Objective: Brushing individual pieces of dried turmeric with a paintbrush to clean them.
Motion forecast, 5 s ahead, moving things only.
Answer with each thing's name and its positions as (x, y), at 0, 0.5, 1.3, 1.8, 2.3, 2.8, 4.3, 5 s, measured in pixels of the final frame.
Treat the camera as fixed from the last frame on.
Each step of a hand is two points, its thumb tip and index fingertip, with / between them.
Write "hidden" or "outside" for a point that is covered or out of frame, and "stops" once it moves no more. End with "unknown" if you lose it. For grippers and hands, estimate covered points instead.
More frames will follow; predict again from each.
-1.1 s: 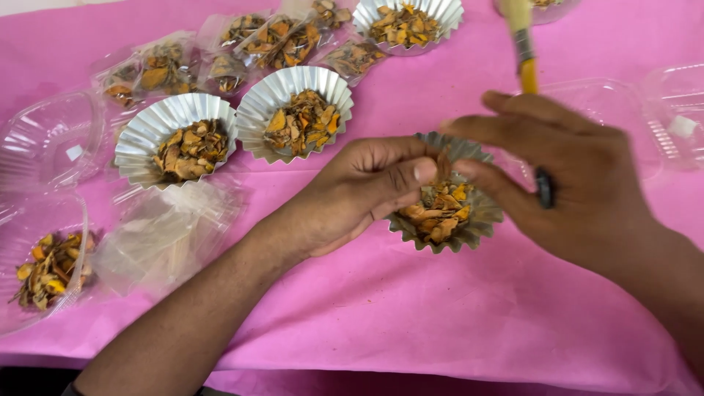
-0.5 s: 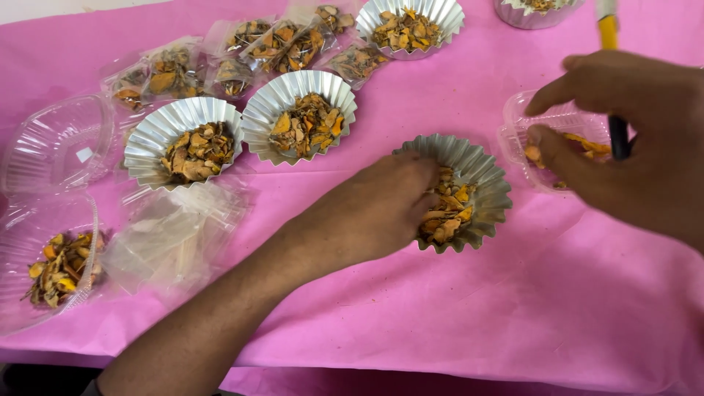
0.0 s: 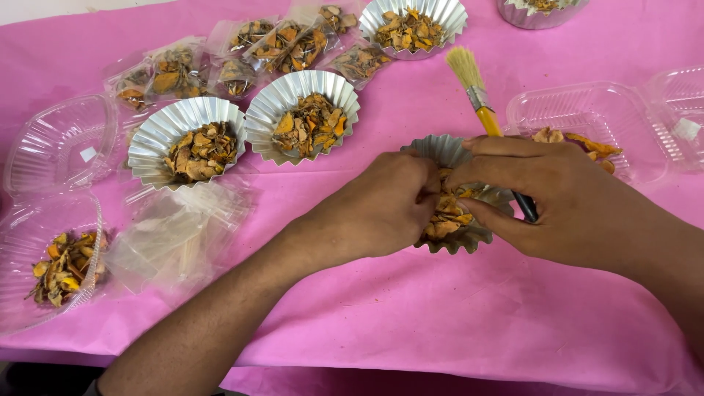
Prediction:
yellow-handled paintbrush: (489, 123) (511, 108) (587, 116) (553, 144) (513, 209) (516, 175) (526, 180) (552, 152)
dried turmeric slice with pointed tip: hidden (452, 184) (422, 151) (414, 133) (415, 135) (406, 123) (421, 143) (421, 140)
left hand: (431, 204)/(431, 223) (443, 172)/(446, 192) (417, 145)/(433, 162) (408, 132)/(426, 149) (407, 134)/(426, 142) (397, 129)/(414, 126) (413, 142)/(435, 149) (410, 141)/(434, 136)
right hand: (462, 203)/(443, 192) (472, 179)/(463, 172) (694, 101)/(594, 86) (616, 139)/(580, 154) (597, 161)/(554, 135) (576, 192)/(535, 161) (573, 167)/(535, 166) (597, 169)/(549, 164)

